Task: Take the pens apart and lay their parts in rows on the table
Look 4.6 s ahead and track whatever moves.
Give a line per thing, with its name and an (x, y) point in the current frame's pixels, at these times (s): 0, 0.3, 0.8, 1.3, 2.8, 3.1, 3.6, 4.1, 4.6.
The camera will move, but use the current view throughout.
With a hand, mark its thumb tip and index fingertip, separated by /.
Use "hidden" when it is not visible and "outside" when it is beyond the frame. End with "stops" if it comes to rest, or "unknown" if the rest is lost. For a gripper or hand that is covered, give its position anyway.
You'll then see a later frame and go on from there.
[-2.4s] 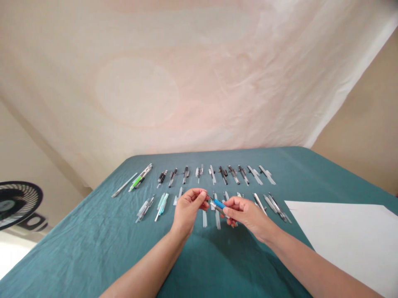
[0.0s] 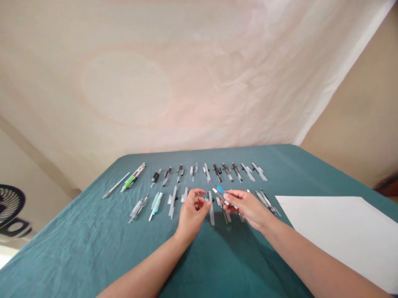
blue pen parts: (224, 195) (263, 169) (269, 169) (272, 168) (269, 170) stops
clear pen with black grip: (136, 176) (136, 176) (136, 176) (136, 176) (136, 176) (136, 176) (136, 176) (138, 175) (150, 165)
left hand: (211, 202)/(206, 194) (212, 206)/(210, 198) (214, 208)/(212, 201) (215, 209)/(213, 202) (215, 210)/(214, 204) (207, 203)/(208, 199) (131, 179)/(129, 179) (136, 182)/(132, 184) (150, 175)/(150, 177)
right hand: (227, 195)/(222, 195) (262, 168)/(261, 169) (271, 170)/(272, 170) (274, 169)/(276, 168) (271, 173)/(272, 171) (271, 171)/(272, 170) (275, 167)/(277, 174) (275, 167)/(277, 174) (279, 163)/(278, 167)

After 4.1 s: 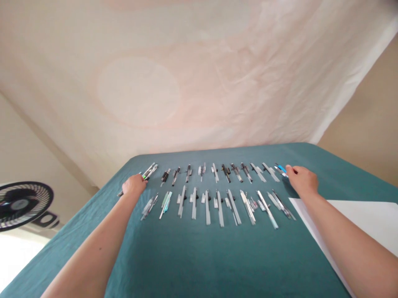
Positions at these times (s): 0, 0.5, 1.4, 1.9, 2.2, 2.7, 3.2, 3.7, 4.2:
clear pen with black grip: (149, 175) (160, 166) (218, 203) (221, 210) (221, 212) (234, 220) (230, 241) (229, 241) (229, 235)
left hand: (147, 181)/(144, 183) (160, 175)/(160, 176) (217, 204)/(217, 200) (222, 210)/(221, 212) (222, 211)/(220, 214) (210, 197)/(214, 195) (219, 208)/(229, 211) (220, 208)/(225, 214) (217, 205)/(223, 208)
right hand: (288, 168)/(291, 175) (293, 163)/(292, 167) (229, 207)/(224, 208) (227, 216)/(226, 220) (225, 216)/(222, 219) (229, 207)/(222, 211) (227, 220)/(219, 230) (224, 224)/(220, 225) (226, 214)/(219, 223)

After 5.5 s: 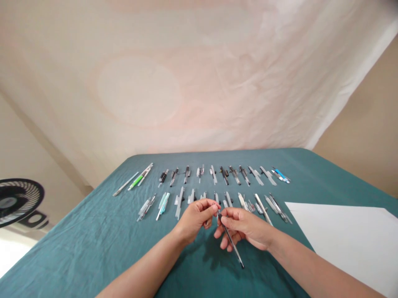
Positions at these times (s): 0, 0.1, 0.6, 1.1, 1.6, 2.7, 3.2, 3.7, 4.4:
clear pen with black grip: (231, 240) (232, 244) (230, 243) (221, 244) (225, 228) (148, 179) (151, 181) stops
black ink refill: hidden (215, 211) (210, 222) (218, 242) hidden hidden hidden hidden hidden
left hand: (217, 206)/(218, 208) (211, 200)/(213, 204) (200, 193)/(201, 198) (221, 210)/(216, 213) (228, 220)/(222, 221) (155, 180)/(153, 180) (157, 181)/(150, 182) (148, 174)/(148, 175) (158, 177)/(156, 174)
right hand: (223, 221)/(221, 224) (222, 224)/(221, 227) (223, 217)/(223, 222) (219, 220)/(222, 226) (227, 208)/(231, 215) (225, 212)/(221, 217) (226, 214)/(222, 219) stops

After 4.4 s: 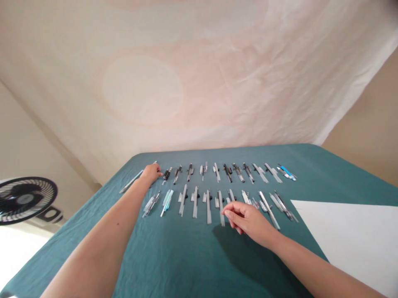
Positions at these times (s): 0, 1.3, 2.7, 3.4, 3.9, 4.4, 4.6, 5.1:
white and pale blue pen: (144, 170) (144, 170) (162, 154) (233, 186) (239, 197) (237, 194) (238, 193) (224, 197)
left hand: (162, 175)/(160, 172) (141, 176)/(139, 175) (153, 168)/(154, 169) (227, 193)/(226, 190) (237, 210)/(241, 219) (235, 210)/(237, 223) (236, 209)/(237, 222) (208, 188)/(211, 185)
right hand: (228, 212)/(224, 217) (228, 212)/(224, 216) (233, 205)/(228, 206) (235, 205)/(226, 210) (235, 202)/(223, 205) (236, 202)/(229, 215) (236, 200)/(230, 212) (235, 201)/(227, 200)

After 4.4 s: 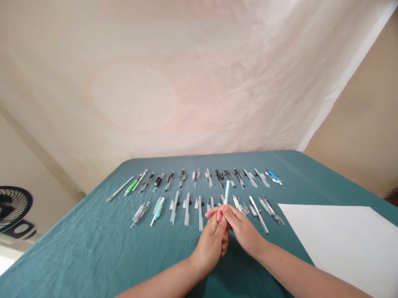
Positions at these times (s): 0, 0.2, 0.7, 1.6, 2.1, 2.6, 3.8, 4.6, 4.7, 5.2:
white and pale blue pen: (226, 199) (227, 199) (214, 202) (220, 230) (221, 227) (222, 228) (223, 231) (224, 236) (225, 230) (222, 228)
clear ink refill: hidden hidden hidden hidden hidden hidden (208, 203) (185, 195) (181, 193) (213, 218)
left hand: (226, 216)/(228, 229) (227, 214)/(228, 228) (200, 194)/(203, 191) (208, 200)/(213, 202) (208, 201)/(214, 202) (209, 202)/(214, 202) (203, 197)/(207, 196) (173, 183)/(175, 183) (171, 182)/(172, 182) (214, 203)/(215, 207)
right hand: (226, 207)/(219, 221) (227, 206)/(221, 218) (226, 207)/(219, 206) (219, 222)/(214, 231) (220, 217)/(216, 227) (221, 217)/(215, 226) (219, 223)/(218, 227) (218, 230)/(218, 235) (221, 224)/(221, 230) (217, 218)/(221, 226)

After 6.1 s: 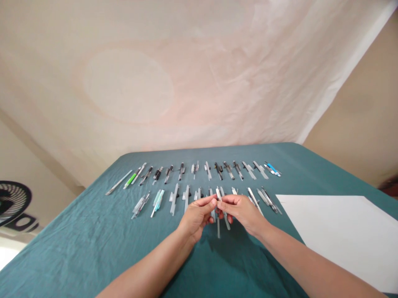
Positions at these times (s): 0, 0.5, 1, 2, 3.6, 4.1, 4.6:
white and pale blue pen: (223, 209) (222, 213) (277, 195) (280, 201) (292, 203) stops
clear ink refill: (218, 219) (222, 225) (278, 205) hidden hidden hidden hidden
white paper sheet: (341, 236) (341, 236) (341, 236) (341, 236) hidden hidden (366, 217)
left hand: (218, 201)/(219, 197) (218, 206)/(219, 202) (222, 217)/(224, 206) (235, 227)/(235, 225) (237, 231)/(238, 234) stops
right hand: (219, 204)/(215, 209) (219, 208)/(216, 214) (270, 190)/(271, 195) (265, 201)/(260, 196) unknown

